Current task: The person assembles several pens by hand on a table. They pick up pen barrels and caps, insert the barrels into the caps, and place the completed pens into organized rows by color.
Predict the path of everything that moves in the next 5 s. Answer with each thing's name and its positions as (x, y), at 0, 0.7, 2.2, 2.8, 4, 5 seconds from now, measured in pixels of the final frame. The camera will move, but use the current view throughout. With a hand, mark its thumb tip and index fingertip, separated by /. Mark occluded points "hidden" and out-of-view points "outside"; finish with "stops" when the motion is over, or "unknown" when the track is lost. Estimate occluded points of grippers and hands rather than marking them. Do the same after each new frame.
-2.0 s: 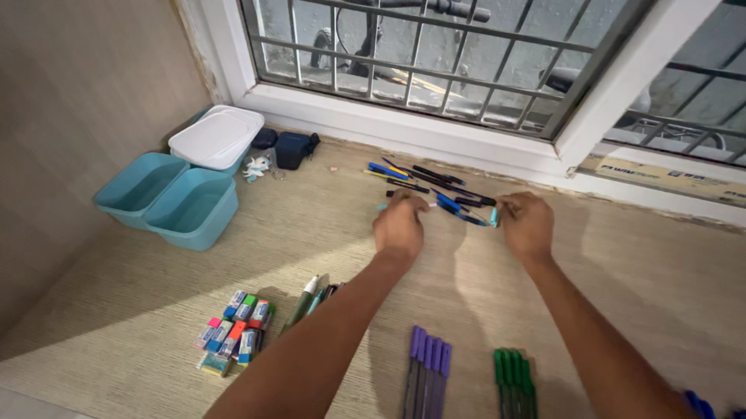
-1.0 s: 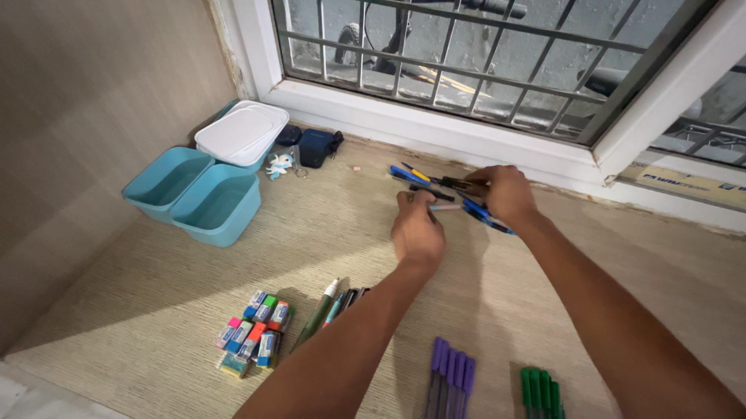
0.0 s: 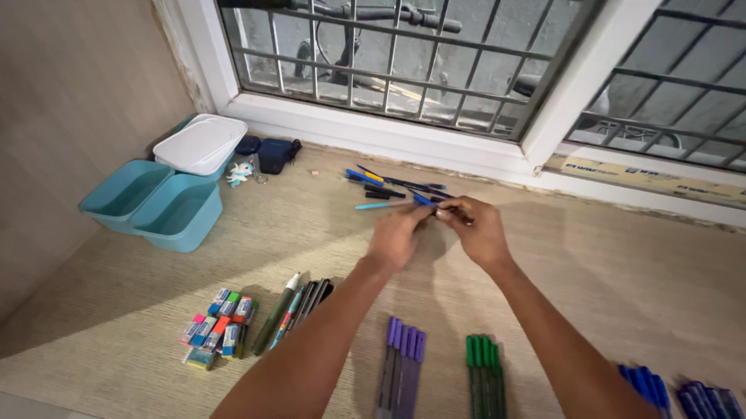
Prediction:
black pen barrel: (441, 211) (399, 191) (415, 205) (428, 232) (414, 210) (422, 206)
thin blue pen refill: hidden (447, 198) (474, 181) (457, 198) (420, 188) (435, 185)
black pen grip with blue tip: hidden hidden hidden hidden (495, 240) (477, 221)
left hand: (419, 227)/(432, 208) (406, 198)/(397, 197) (426, 218)/(414, 220) (431, 247)/(425, 232) (413, 226)/(414, 219) (427, 211)/(425, 202)
right hand: (443, 216)/(441, 206) (469, 203)/(467, 197) (484, 174)/(480, 176) (454, 197)/(458, 198) (479, 244)/(482, 235) (466, 216)/(462, 203)

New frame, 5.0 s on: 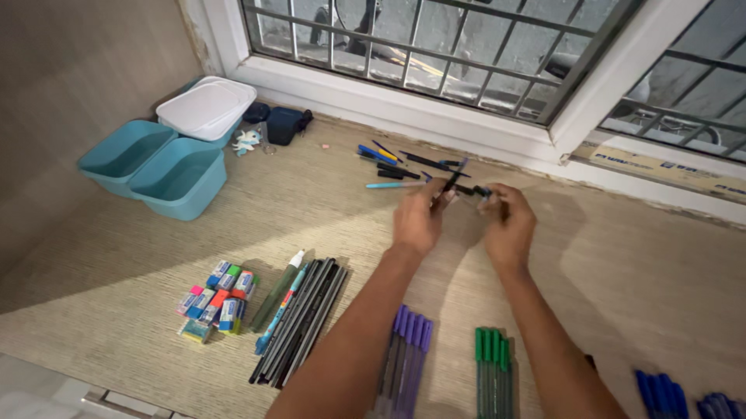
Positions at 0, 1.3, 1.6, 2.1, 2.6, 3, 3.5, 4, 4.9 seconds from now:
black pen barrel: (445, 190) (469, 196) (470, 198) (468, 196) (468, 199) (465, 200) (466, 202) (475, 202) (480, 205)
thin blue pen refill: (460, 168) (497, 203) (497, 204) (495, 203) hidden hidden hidden hidden hidden
black pen grip with blue tip: (502, 209) (527, 215) (523, 213) (523, 212) (507, 209) (498, 210) (491, 209) (498, 210) (515, 217)
left hand: (449, 195)/(447, 185) (457, 196)/(462, 189) (457, 198)/(464, 189) (455, 198)/(462, 189) (456, 200)/(465, 189) (457, 204)/(465, 192) (462, 202)/(468, 192) (464, 204)/(469, 193) (468, 204)/(476, 193)
right hand: (491, 204)/(488, 190) (512, 208)/(515, 200) (508, 210)/(513, 201) (508, 211)/(513, 202) (500, 212)/(504, 200) (495, 208)/(497, 200) (495, 208)/(493, 209) (506, 201)/(495, 219) (504, 204)/(498, 223)

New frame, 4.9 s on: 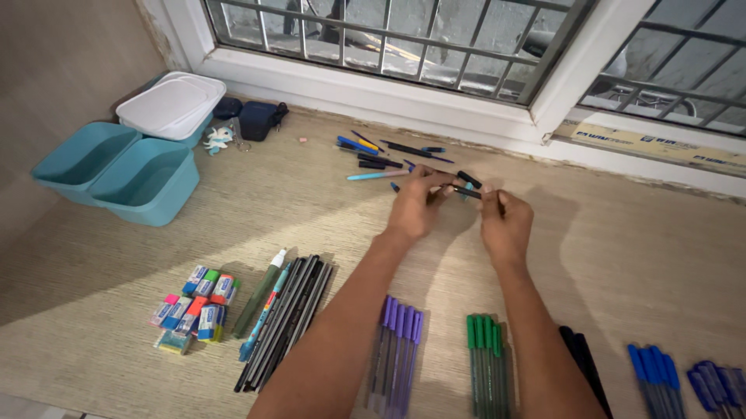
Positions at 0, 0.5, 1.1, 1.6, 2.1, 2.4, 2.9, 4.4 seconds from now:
black pen barrel: (462, 191) (458, 184) (421, 181) (393, 131) (410, 136) (363, 122) (392, 122) (456, 185)
black pen grip with blue tip: (497, 200) (492, 192) (447, 145) (408, 103) (427, 108) (362, 91) (397, 94) (487, 188)
black pen cap: (469, 179) (469, 179) (469, 179) (469, 179) (469, 179) (469, 179) (466, 172) (505, 190)
left hand: (449, 190)/(456, 179) (439, 159)/(407, 136) (442, 167)/(441, 176) (376, 141)/(389, 157) (403, 157)/(408, 143) (362, 138)/(371, 131) (389, 140)/(390, 136) (453, 188)/(454, 178)
right hand: (485, 188)/(481, 208) (478, 192)/(477, 183) (495, 182)/(484, 188) (475, 198)/(476, 192) (466, 199)/(467, 193) (436, 198)/(433, 187) (472, 178)/(473, 161) (517, 188)/(517, 185)

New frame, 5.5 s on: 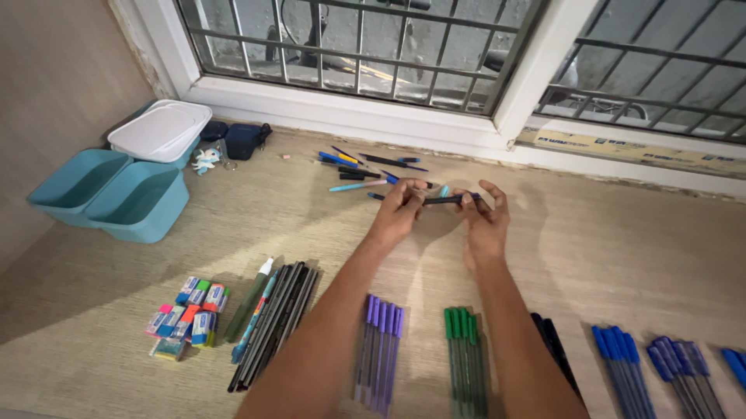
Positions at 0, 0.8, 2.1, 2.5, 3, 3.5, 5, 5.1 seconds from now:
black pen barrel: (441, 200) (579, 344) (561, 373) (561, 373) hidden hidden hidden hidden
black pen cap: (471, 198) (579, 313) (563, 338) hidden hidden hidden hidden hidden
black pen barrel with blue refill: (386, 161) (386, 161) (386, 161) (386, 161) (386, 161) (377, 158) (409, 155) (408, 154)
left hand: (421, 195)/(425, 190) (543, 339)/(574, 301) (479, 261)/(477, 235) (361, 216)/(366, 212) (330, 169)/(327, 162) (325, 146)/(338, 139) (396, 162)/(400, 153) (397, 161)/(400, 156)
right hand: (466, 199)/(479, 187) (576, 308)/(570, 291) (551, 302)/(557, 290) (468, 260)/(470, 252) (442, 200)/(438, 191) (393, 160)/(385, 153) (445, 97)/(444, 91) (455, 100)/(453, 100)

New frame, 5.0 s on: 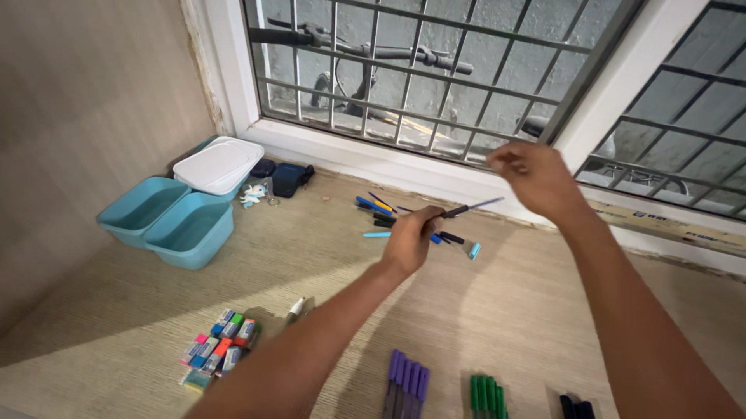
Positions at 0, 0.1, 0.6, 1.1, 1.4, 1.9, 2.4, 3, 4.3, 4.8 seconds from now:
black pen barrel with blue refill: (450, 213) (448, 211) (445, 224) (438, 218) (430, 212) (426, 210) (441, 215) (449, 234) stops
black pen grip with blue tip: (447, 214) (447, 214) (447, 214) (447, 214) (447, 214) (451, 215) (478, 202) (499, 253) (515, 255) (508, 245)
left hand: (438, 219)/(442, 211) (438, 219)/(441, 214) (444, 230)/(445, 224) (435, 224)/(436, 223) (429, 226)/(430, 224) (425, 222)/(424, 216) (431, 227)/(433, 213) (462, 238)/(457, 229) stops
right hand: (492, 164)/(491, 158) (501, 167)/(499, 167) (472, 207)/(469, 195) (477, 198)/(476, 183) (465, 241)/(460, 229) (464, 221)/(450, 207) (485, 211)/(477, 198) (506, 254)/(504, 247) (535, 249)/(525, 251) (519, 247)/(512, 239)

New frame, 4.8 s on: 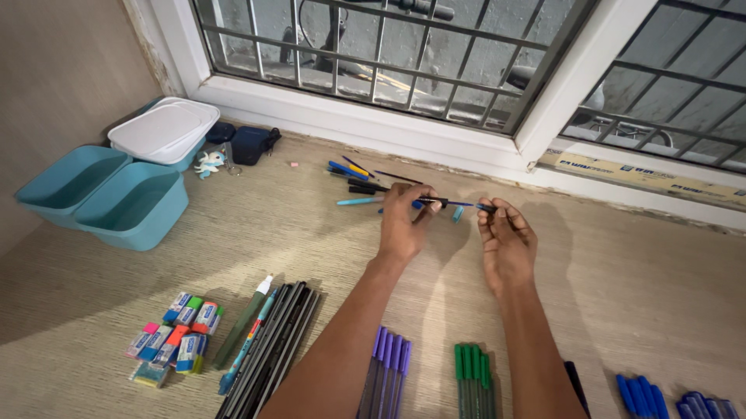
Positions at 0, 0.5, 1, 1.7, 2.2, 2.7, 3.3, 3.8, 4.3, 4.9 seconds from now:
black pen barrel with blue refill: (431, 200) (435, 205) (440, 209) (444, 206) (441, 204) (444, 212) (443, 208) (442, 206) (441, 206) (375, 158)
black pen grip with blue tip: (488, 208) (472, 211) (472, 213) (481, 209) (479, 209) (477, 216) (475, 215) (473, 214) (475, 212) (370, 122)
left hand: (440, 208)/(435, 194) (440, 210)/(437, 190) (424, 204)/(410, 180) (428, 203)/(397, 161) (424, 192)/(420, 179) (438, 202)/(429, 175) (435, 197)/(431, 189) (430, 192)/(430, 193) (437, 200)/(438, 185) (360, 167)/(387, 177)
right hand: (500, 210)/(493, 202) (477, 215)/(473, 202) (484, 209)/(479, 215) (475, 211)/(471, 210) (478, 208)/(474, 203) (486, 207)/(481, 224) (478, 211)/(469, 219) (476, 210)/(469, 218) (479, 209)/(472, 217) (478, 210)/(465, 216)

